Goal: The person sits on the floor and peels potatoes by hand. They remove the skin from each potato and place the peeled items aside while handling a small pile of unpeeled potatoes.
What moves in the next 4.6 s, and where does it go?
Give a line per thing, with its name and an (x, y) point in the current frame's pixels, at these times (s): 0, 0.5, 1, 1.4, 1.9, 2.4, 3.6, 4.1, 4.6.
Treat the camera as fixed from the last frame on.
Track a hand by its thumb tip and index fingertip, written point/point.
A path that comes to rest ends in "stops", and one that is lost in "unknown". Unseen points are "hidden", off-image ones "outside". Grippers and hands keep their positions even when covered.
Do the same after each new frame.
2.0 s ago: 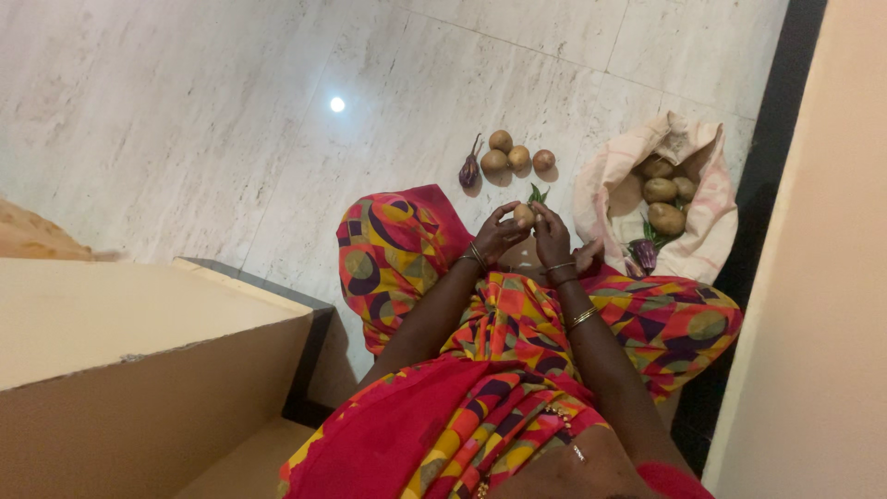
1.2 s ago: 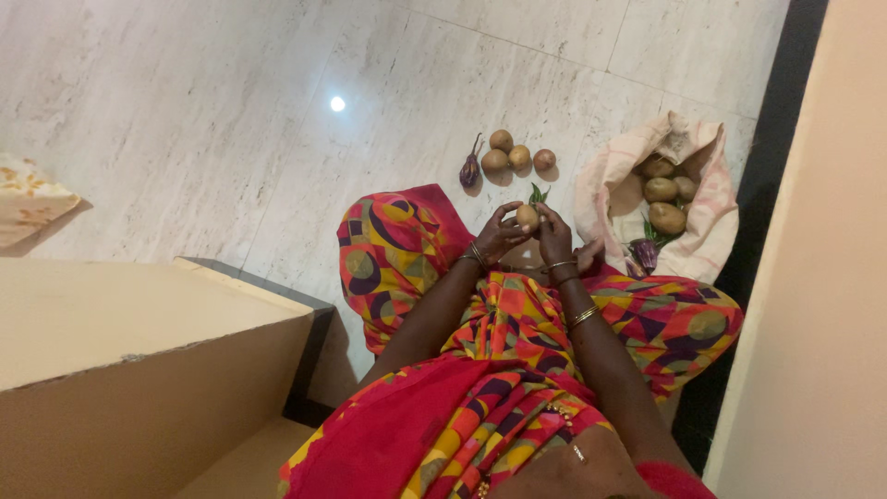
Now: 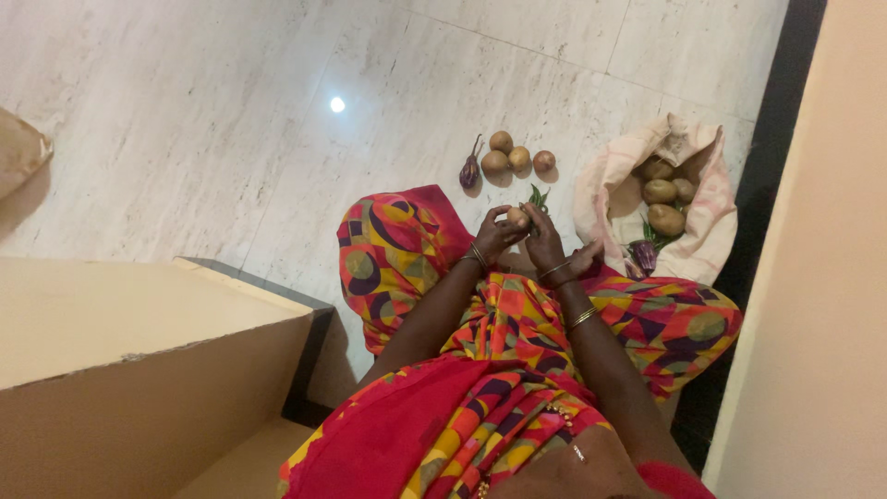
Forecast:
left hand: (523, 221)/(510, 206) (519, 215)/(517, 212) (508, 204)/(530, 224) (525, 225)/(521, 217) (524, 219)/(510, 209) (522, 220)/(515, 215) (527, 222)/(517, 216) (526, 233)/(532, 216) (524, 229)/(515, 209)

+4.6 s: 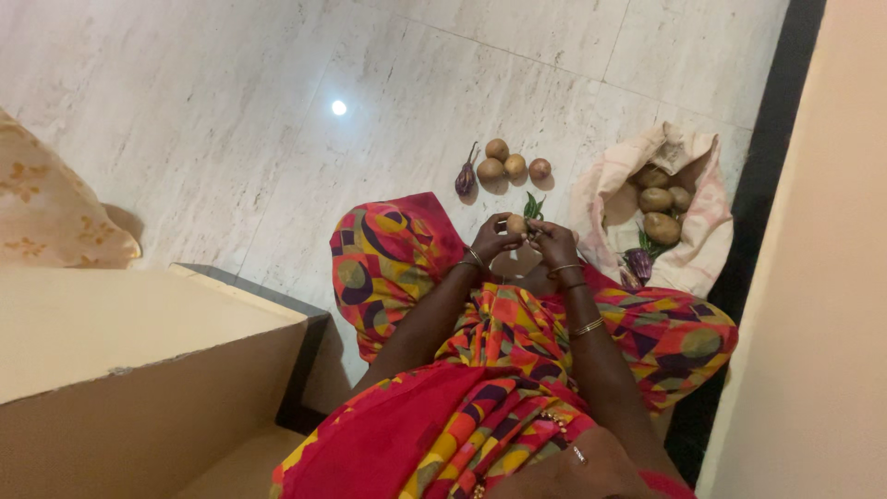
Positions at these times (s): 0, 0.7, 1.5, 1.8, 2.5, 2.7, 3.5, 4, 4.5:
oval brown potato: (517, 225) (530, 138) (529, 149) stops
large oval brown potato: (661, 229) (661, 229) (661, 229) (654, 225) (659, 200) (626, 182) (544, 206) (536, 214) (535, 226)
left hand: (523, 235)/(514, 215) (540, 164)/(534, 121) (624, 208)/(628, 217) (641, 399)/(673, 444) (638, 453)/(673, 481) (636, 457)/(669, 477) (611, 473)/(644, 475) (611, 486)/(646, 475) (611, 424)/(635, 403)
right hand: (533, 229)/(527, 219) (575, 230)/(570, 212) (671, 167)/(682, 180) (659, 206)/(667, 208) (636, 203)/(676, 188) (612, 182)/(628, 165) (569, 187)/(538, 200) (558, 197)/(530, 210) (558, 211)/(532, 224)

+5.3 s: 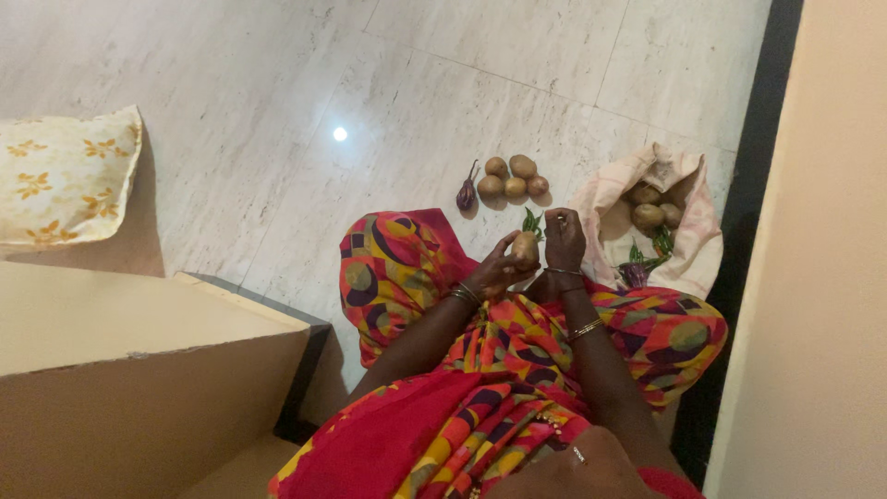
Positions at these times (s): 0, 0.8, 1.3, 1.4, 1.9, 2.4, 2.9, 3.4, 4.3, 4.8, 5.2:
large oval brown potato: (525, 249) (521, 246) (517, 237) (514, 232) (523, 242) (519, 232) (526, 241) (520, 232) (516, 237) (526, 240) (512, 234)
left hand: (519, 255)/(519, 234) (514, 250)/(528, 236) (505, 234)/(523, 234) (504, 231)/(518, 228) (520, 251)/(525, 232) (511, 232)/(519, 226) (520, 241)/(525, 230) (506, 231)/(515, 221) (512, 236)/(516, 222) (512, 243)/(524, 227) (505, 226)/(513, 224)
right hand: (550, 214)/(553, 216) (534, 217)/(523, 218) (527, 232)/(526, 211) (520, 235)/(521, 212) (526, 229)/(518, 224) (522, 225)/(522, 217) (533, 218)/(525, 219) (534, 221)/(528, 212) (524, 225)/(521, 217) (545, 219)/(531, 210) (514, 233)/(512, 221)

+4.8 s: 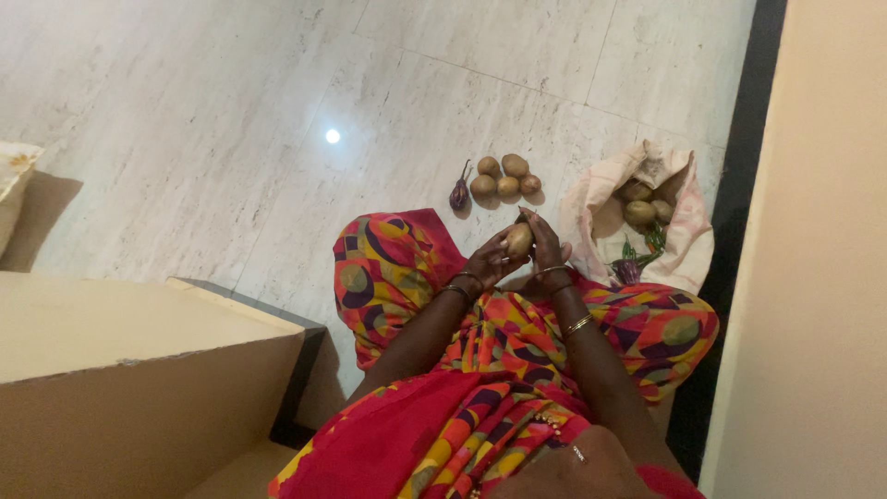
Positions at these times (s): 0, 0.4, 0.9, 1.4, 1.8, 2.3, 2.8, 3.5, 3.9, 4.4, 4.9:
large oval brown potato: (518, 240) (504, 235) (509, 237) (512, 239) (502, 230) (513, 244) (501, 236) (518, 246) (497, 231) (509, 242) (502, 239)
left hand: (505, 242)/(516, 227) (497, 226)/(505, 224) (511, 246)/(505, 226) (506, 237)/(515, 230) (501, 238)/(501, 225) (511, 248)/(509, 230) (501, 234)/(503, 230) (509, 247)/(514, 232) (486, 226)/(496, 223) (499, 238)/(506, 230) (495, 235)/(501, 227)
right hand: (537, 218)/(523, 210) (506, 233)/(504, 221) (515, 226)/(508, 222) (521, 221)/(513, 217) (508, 233)/(506, 222) (524, 222)/(515, 218) (507, 233)/(501, 226) (528, 220)/(524, 215) (501, 240)/(497, 229) (523, 228)/(520, 221) (514, 231)/(509, 225)

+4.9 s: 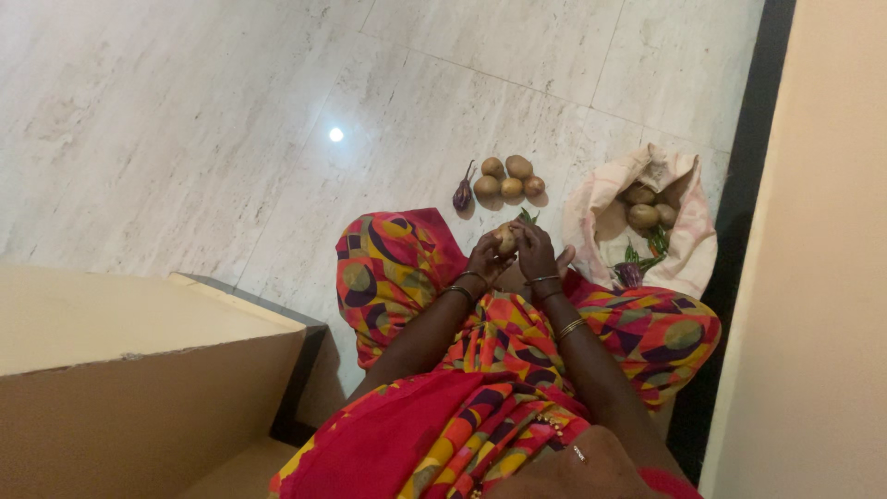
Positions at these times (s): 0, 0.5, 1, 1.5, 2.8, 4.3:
right hand: (518, 231)/(513, 224) (517, 231)/(512, 225) (533, 220)/(526, 216) (520, 230)/(517, 220) (515, 235)/(514, 224) (528, 229)/(525, 221)

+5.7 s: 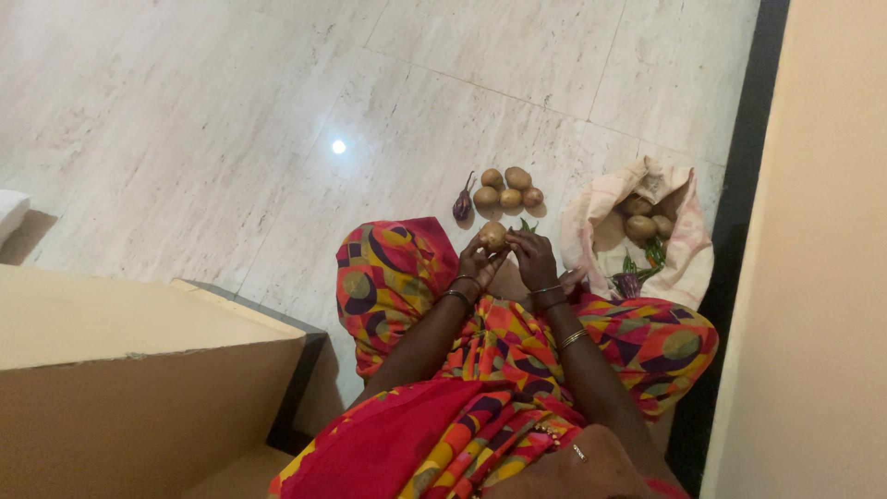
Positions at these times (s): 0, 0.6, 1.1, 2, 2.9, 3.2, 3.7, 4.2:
large oval brown potato: (493, 237) (507, 246) (507, 245) (504, 244) (503, 243) (506, 245) (512, 248) (509, 252)
left hand: (482, 236)/(489, 226) (499, 239)/(509, 236) (498, 239)/(509, 237) (497, 237)/(510, 236) (497, 238)/(507, 236) (500, 237)/(509, 237) (509, 248)/(515, 239) (516, 258)/(509, 237)

